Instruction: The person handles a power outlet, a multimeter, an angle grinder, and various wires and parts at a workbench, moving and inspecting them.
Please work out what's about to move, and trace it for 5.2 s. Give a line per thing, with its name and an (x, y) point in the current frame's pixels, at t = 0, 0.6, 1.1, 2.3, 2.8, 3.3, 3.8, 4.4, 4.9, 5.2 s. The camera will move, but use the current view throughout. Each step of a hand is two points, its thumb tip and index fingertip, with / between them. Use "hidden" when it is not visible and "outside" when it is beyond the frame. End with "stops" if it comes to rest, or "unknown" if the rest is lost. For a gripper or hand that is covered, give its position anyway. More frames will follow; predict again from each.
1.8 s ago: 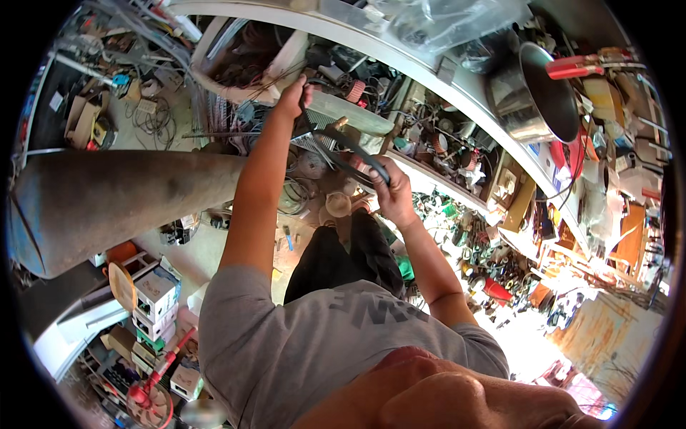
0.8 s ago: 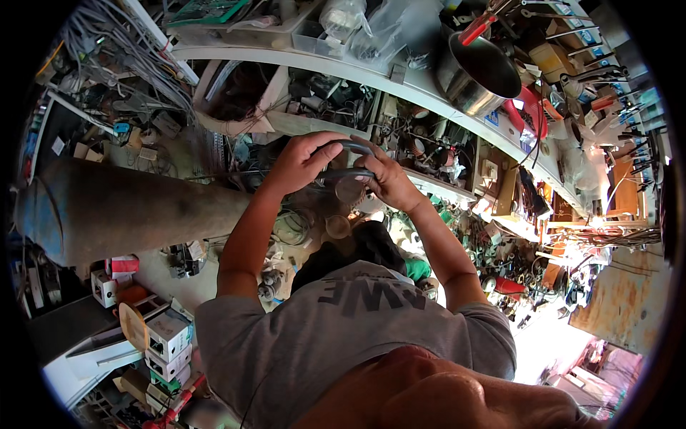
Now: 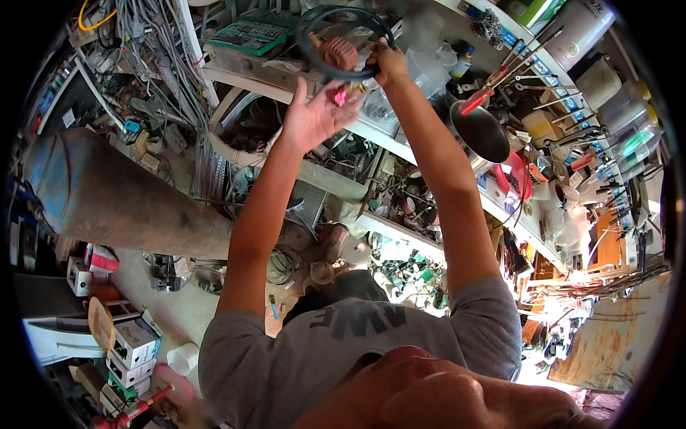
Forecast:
gas regulator with coiled black hose: (343, 51) (326, 73) (344, 64) stops
red pressure gauge with copper tube: hidden hidden hidden (362, 221) (356, 255) (346, 252) (353, 248) (357, 250) stops
red ribbed gauge regulator with tube: hidden hidden hidden hidden hidden hidden hidden (397, 235) (371, 251) (371, 258)
left hand: (296, 79)/(340, 82) (334, 77)/(325, 63) (330, 224)/(331, 221) (372, 194)/(370, 195) (361, 236)/(359, 236) (349, 229)/(351, 234) (358, 224)/(360, 228) (358, 218)/(359, 223) (357, 223)/(357, 232) (361, 228)/(360, 238)
right hand: (377, 38)/(371, 42) (379, 75)/(393, 63) (386, 302)/(390, 296) (376, 262)/(377, 259) (398, 169)/(408, 167) (412, 179)/(420, 170) (447, 173)/(452, 167) (409, 240)/(395, 228) (378, 262)/(373, 241) (406, 208)/(411, 203)

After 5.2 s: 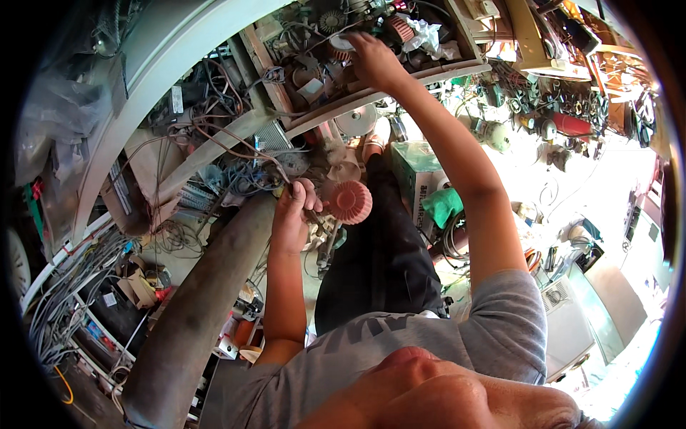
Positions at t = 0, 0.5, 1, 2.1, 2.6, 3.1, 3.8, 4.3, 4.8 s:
red pressure gauge with copper tube: (331, 194) (333, 201) hidden hidden hidden hidden (291, 247) (79, 266) hidden
red ribbed gauge regulator with tube: (349, 202) (351, 222) (347, 208) (359, 221) (350, 230) (334, 240) (325, 241) (151, 316) hidden
red ribbed gauge with brass valve: (341, 46) (341, 46) (341, 46) (341, 46) (343, 46) (358, 58) (455, 75) (551, 54) (610, 123)
gauge regulator with red knob: (398, 30) (415, 27) (378, 54) (355, 224) (346, 234) (331, 245) (292, 216) (223, 162) hidden
left hand: (295, 182)/(310, 187) (298, 190)/(322, 187) (293, 187)/(309, 200) (325, 202)/(336, 203) (318, 214)/(325, 213) (304, 229)/(310, 228) (254, 255)/(255, 248) (107, 315)/(118, 314) unknown
right hand: (346, 55)/(347, 40) (378, 34)/(362, 25) (471, 47)/(456, 37) (283, 157)/(307, 163) (340, 55)/(343, 29) (352, 62)/(361, 46) (465, 65)/(445, 55) (565, 53)/(535, 37) (624, 129)/(599, 87)

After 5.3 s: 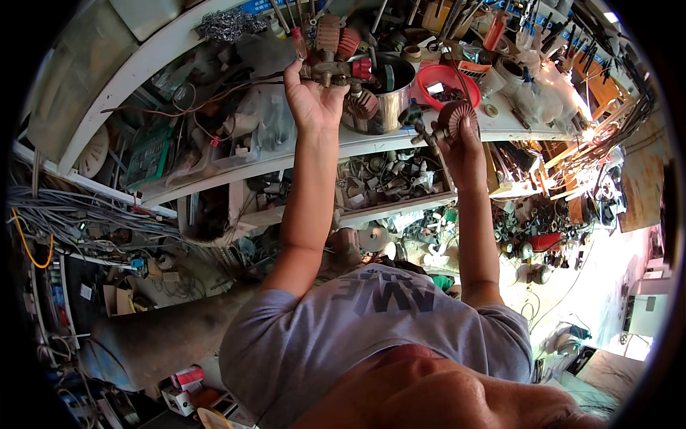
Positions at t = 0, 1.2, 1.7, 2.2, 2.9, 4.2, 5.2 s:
red ribbed gauge regulator with tube: (327, 38) (333, 46) (350, 55) (354, 68) hidden hidden hidden
red ribbed gauge with brass valve: (456, 120) (388, 84) hidden hidden hidden hidden hidden
gauge regulator with red knob: (327, 40) (333, 48) (350, 55) hidden hidden hidden hidden
dark grey boxy part: hidden hidden hidden hidden hidden (403, 141) (345, 156)
left hand: (297, 58)/(313, 44) (310, 67)/(320, 57) (332, 64)/(339, 59) (317, 78)/(329, 80) (282, 88)/(288, 85) (406, 153)/(398, 132) (354, 160)/(344, 149)
right hand: (465, 120)/(455, 112) (389, 101)/(394, 71) (375, 97)/(373, 56) (369, 86)/(375, 75) (383, 82)/(392, 58) (397, 291)/(404, 283) (394, 266)/(396, 257)

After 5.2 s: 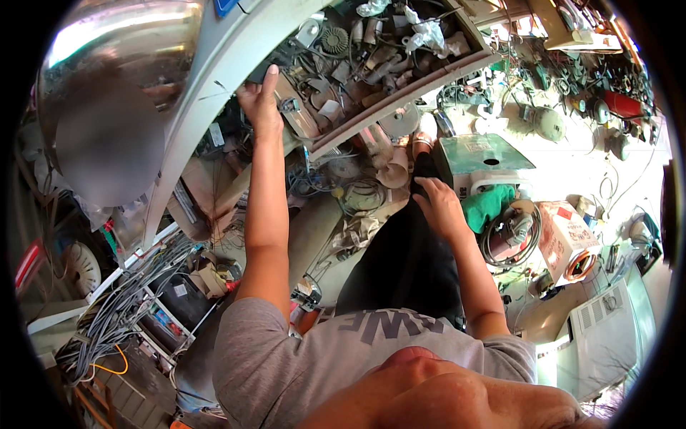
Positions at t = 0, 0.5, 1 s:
dark grey boxy part: (258, 75) (279, 106) (321, 100)
left hand: (274, 71)/(254, 64) (301, 120)/(265, 113) (335, 114)/(311, 90)
right hand: (419, 197)/(420, 180) (381, 111)/(378, 93) (307, 73)/(318, 66)

